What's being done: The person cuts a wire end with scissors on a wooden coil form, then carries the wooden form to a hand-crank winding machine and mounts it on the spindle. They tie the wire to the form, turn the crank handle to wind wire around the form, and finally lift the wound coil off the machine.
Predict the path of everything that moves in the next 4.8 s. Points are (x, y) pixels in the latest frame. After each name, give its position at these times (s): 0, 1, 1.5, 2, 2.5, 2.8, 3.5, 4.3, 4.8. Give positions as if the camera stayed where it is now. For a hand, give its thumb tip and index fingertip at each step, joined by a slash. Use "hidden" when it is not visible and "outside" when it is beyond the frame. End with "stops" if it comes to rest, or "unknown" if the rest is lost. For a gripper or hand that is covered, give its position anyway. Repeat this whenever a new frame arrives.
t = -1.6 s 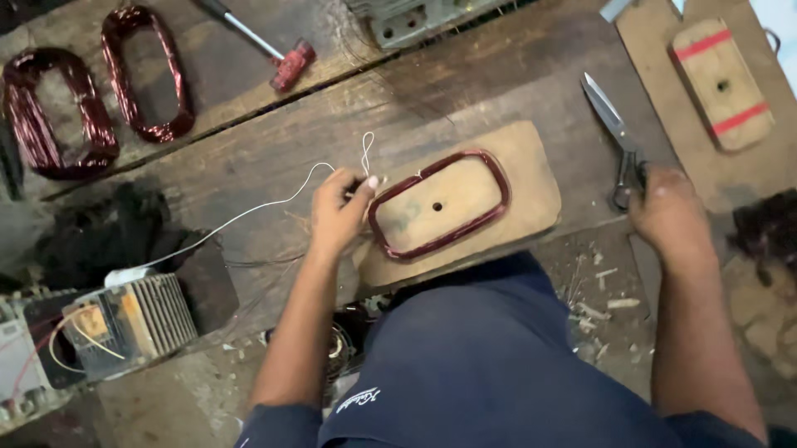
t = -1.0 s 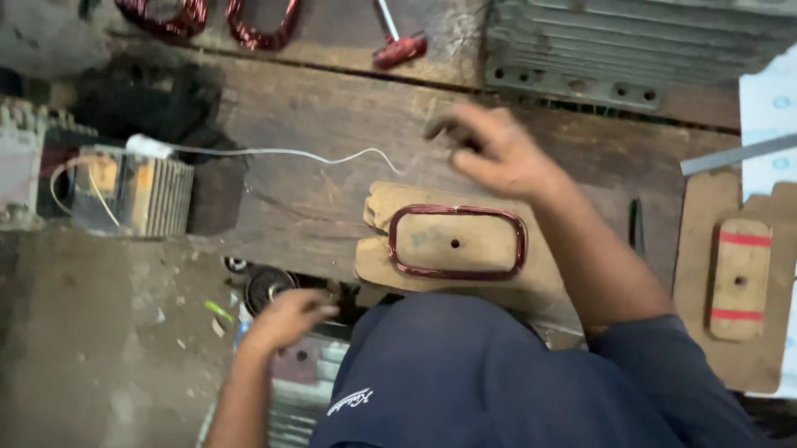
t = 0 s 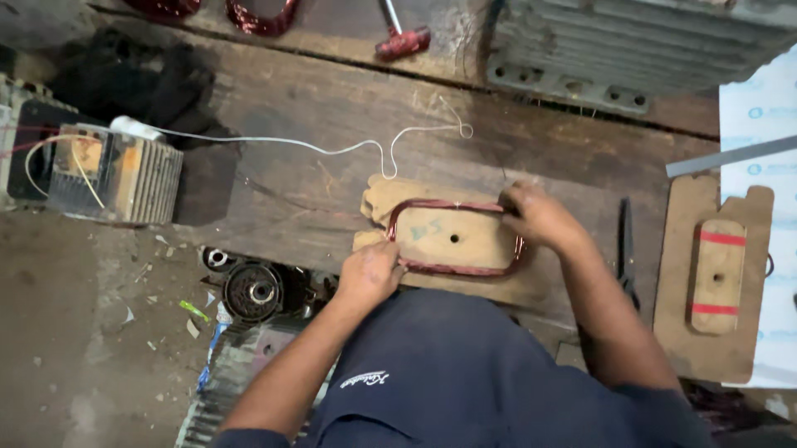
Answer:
copper wire coil: (456, 238) (441, 235) (389, 209) (317, 135) (305, 18) outside outside outside outside
left hand: (403, 269)/(394, 258) (380, 252)/(376, 242) (316, 201)/(321, 188) (265, 73)/(273, 65) (262, 71)/(268, 51) (267, 100)/(266, 86) (279, 120)/(274, 103) (309, 139)/(306, 121) (383, 210)/(385, 182)
right hand: (505, 220)/(504, 203) (486, 217)/(472, 201) (456, 212)/(438, 198) (369, 186)/(368, 165) (332, 83)/(342, 48) outside outside (333, 87)/(347, 74) (512, 219)/(532, 209)

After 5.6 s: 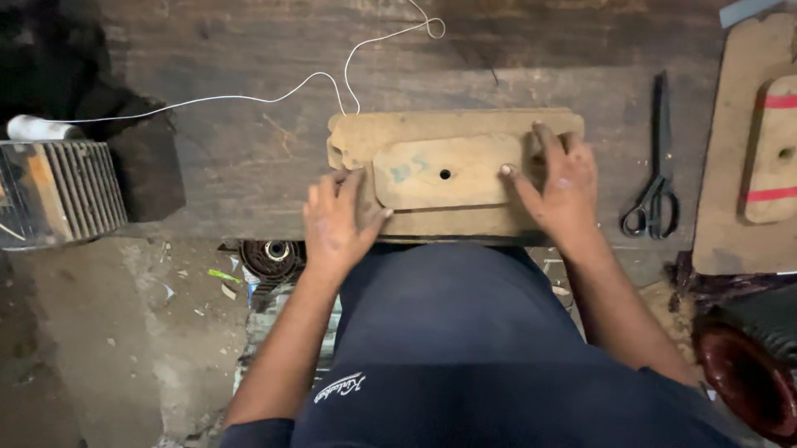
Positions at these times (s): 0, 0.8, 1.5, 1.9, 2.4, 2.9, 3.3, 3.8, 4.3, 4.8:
plain wooden coil form: (448, 174) (451, 182) (437, 183) (442, 176) (457, 121) stops
wooden coil form with red tape stripes: (766, 152) (766, 152) (766, 152) (752, 150) (667, 187) (444, 181) (418, 192) (443, 193) (464, 191) (454, 192)
left hand: (386, 215)/(360, 170) (386, 224)/(372, 181) (371, 218)/(353, 174) (434, 170)/(441, 119) (503, 171)/(510, 86) (362, 215)/(321, 183) (352, 232)/(312, 215) (366, 225)/(328, 204) (354, 233)/(335, 202) (348, 232)/(328, 202)
right hand: (509, 173)/(538, 129) (503, 192)/(523, 157) (647, 184)/(699, 170) (715, 251)/(717, 246) (713, 295)/(725, 272) (570, 180)/(579, 147) (506, 186)/(577, 130) (530, 200)/(605, 158) (566, 196)/(614, 170) (564, 203)/(608, 174)

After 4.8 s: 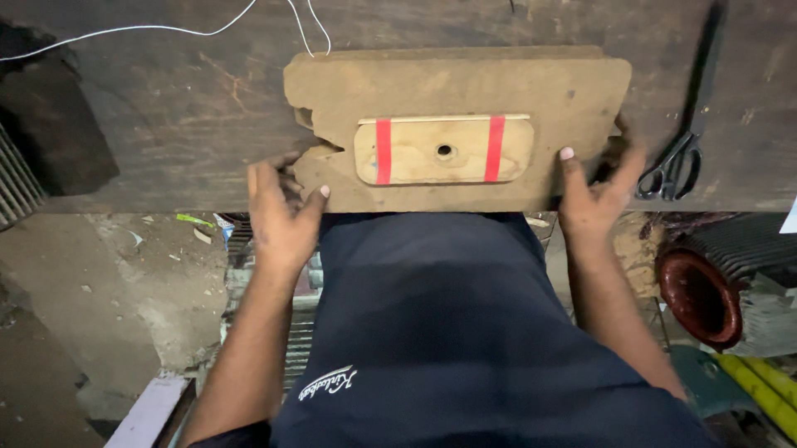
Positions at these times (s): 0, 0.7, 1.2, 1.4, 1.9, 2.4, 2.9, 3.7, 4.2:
wooden coil form with red tape stripes: (445, 151) (447, 145) (445, 143) (442, 136) (435, 111) (431, 84) (399, 83) (390, 153) (388, 156)
left hand: (322, 193)/(294, 158) (324, 188)/(296, 150) (324, 187)/(296, 151) (324, 179)/(291, 143) (319, 181)/(261, 182) (357, 169)/(337, 170) (382, 157)/(361, 147) (398, 177)/(357, 184) (399, 179)/(363, 193)
right hand: (566, 155)/(622, 123) (568, 150)/(618, 115) (564, 148)/(615, 114) (579, 128)/(633, 91) (424, 58)/outside (418, 30)/outside (401, 55)/outside (400, 128)/(378, 80) (413, 151)/(376, 80)

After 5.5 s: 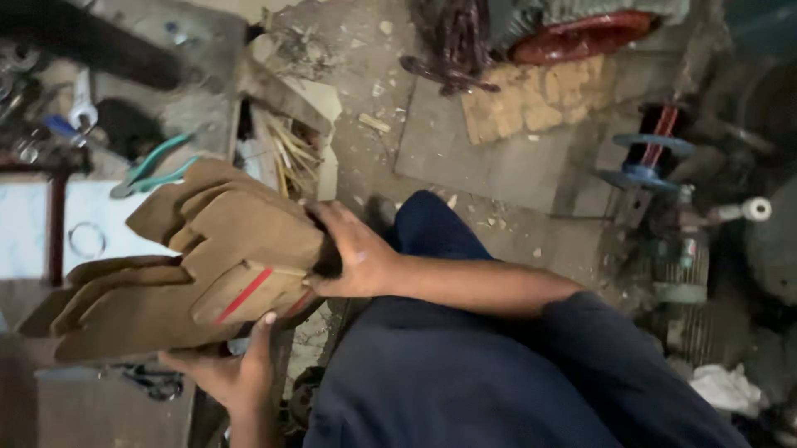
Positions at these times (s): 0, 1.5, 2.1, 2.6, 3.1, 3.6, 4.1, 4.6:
plain wooden coil form: (199, 199) outside outside outside outside outside outside outside
wooden coil form with red tape stripes: (230, 284) outside outside outside outside outside outside outside
left hand: (268, 315)/(171, 325) outside outside outside outside outside outside outside
right hand: (317, 288)/(315, 205) outside outside outside outside outside outside outside

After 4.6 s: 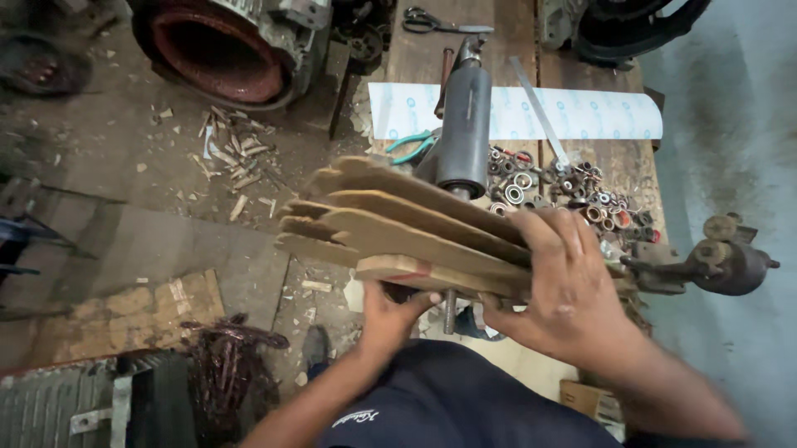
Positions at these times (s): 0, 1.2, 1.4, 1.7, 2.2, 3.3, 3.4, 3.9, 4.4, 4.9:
plain wooden coil form: (448, 212) (455, 225) (443, 208) (410, 180) (337, 233) (275, 307) (282, 296) (299, 260) (467, 171) (506, 180)
wooden coil form with red tape stripes: (436, 261) (440, 272) (432, 260) (402, 246) (343, 282) (313, 372) (313, 360) (316, 304) (445, 242) (472, 252)
wooden backing plate on spindle: hidden hidden hidden hidden (436, 233) (348, 264) (350, 260) (376, 235) hidden hidden
left hand: (436, 298)/(402, 259) (406, 295)/(346, 222) (406, 289)/(364, 281) (386, 278)/(396, 273) (362, 293)/(362, 306) (340, 321)/(321, 301) (343, 319)/(322, 298) (348, 307)/(338, 294) (415, 288)/(409, 273) (428, 291)/(428, 278)
right hand: (492, 301)/(518, 215) (452, 313)/(506, 254) (449, 303)/(496, 249) (440, 295)/(510, 233) (457, 292)/(466, 267) (346, 244)/(340, 224) (342, 250)/(337, 239) (418, 325)/(407, 317) (444, 349)/(448, 343) (449, 332)/(459, 333)

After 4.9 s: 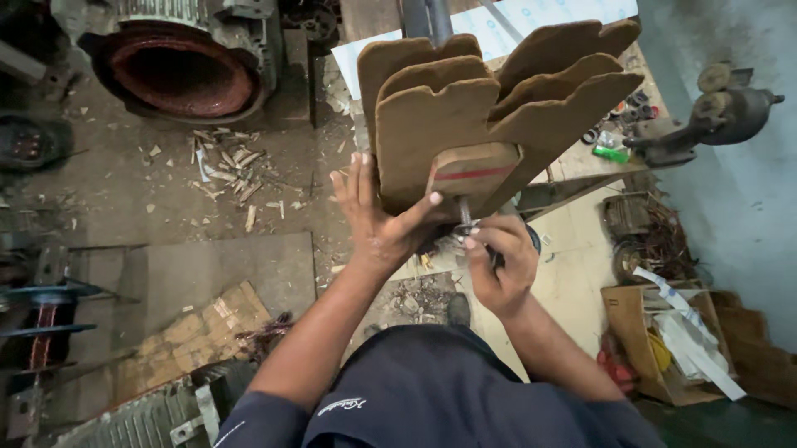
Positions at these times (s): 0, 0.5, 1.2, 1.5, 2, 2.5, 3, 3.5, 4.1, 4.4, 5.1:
plain wooden coil form: (486, 77) (505, 72) (499, 71) (472, 79) (460, 101) (494, 89) (519, 82) (533, 81) (538, 83) (527, 81) (520, 80)
wooden coil form with red tape stripes: (473, 159) (489, 159) (481, 156) (467, 162) (454, 169) (475, 165) (493, 166) (503, 166) (504, 168) (497, 163) (488, 166)
metal nut: hidden hidden hidden hidden (454, 265) (487, 263) (480, 243) (480, 236) (480, 235) (479, 240) (474, 233)
left hand: (444, 212)/(438, 194) (451, 215)/(444, 190) (440, 214)/(441, 191) (434, 216)/(430, 191) (427, 216)/(425, 199) (439, 217)/(432, 198) (445, 220)/(444, 200) (448, 219)/(450, 199) (446, 218)/(450, 201) (447, 218)/(446, 199) (441, 225)/(443, 197)
right hand: (472, 237)/(480, 232) (458, 236)/(471, 235) (421, 169)/(409, 148) (391, 184)/(381, 165) (456, 275)/(455, 259) (480, 275)/(497, 255) (473, 253)/(479, 249) (487, 257)/(479, 237) (476, 245)/(481, 238) (473, 241)/(488, 239) (455, 251)/(469, 245)

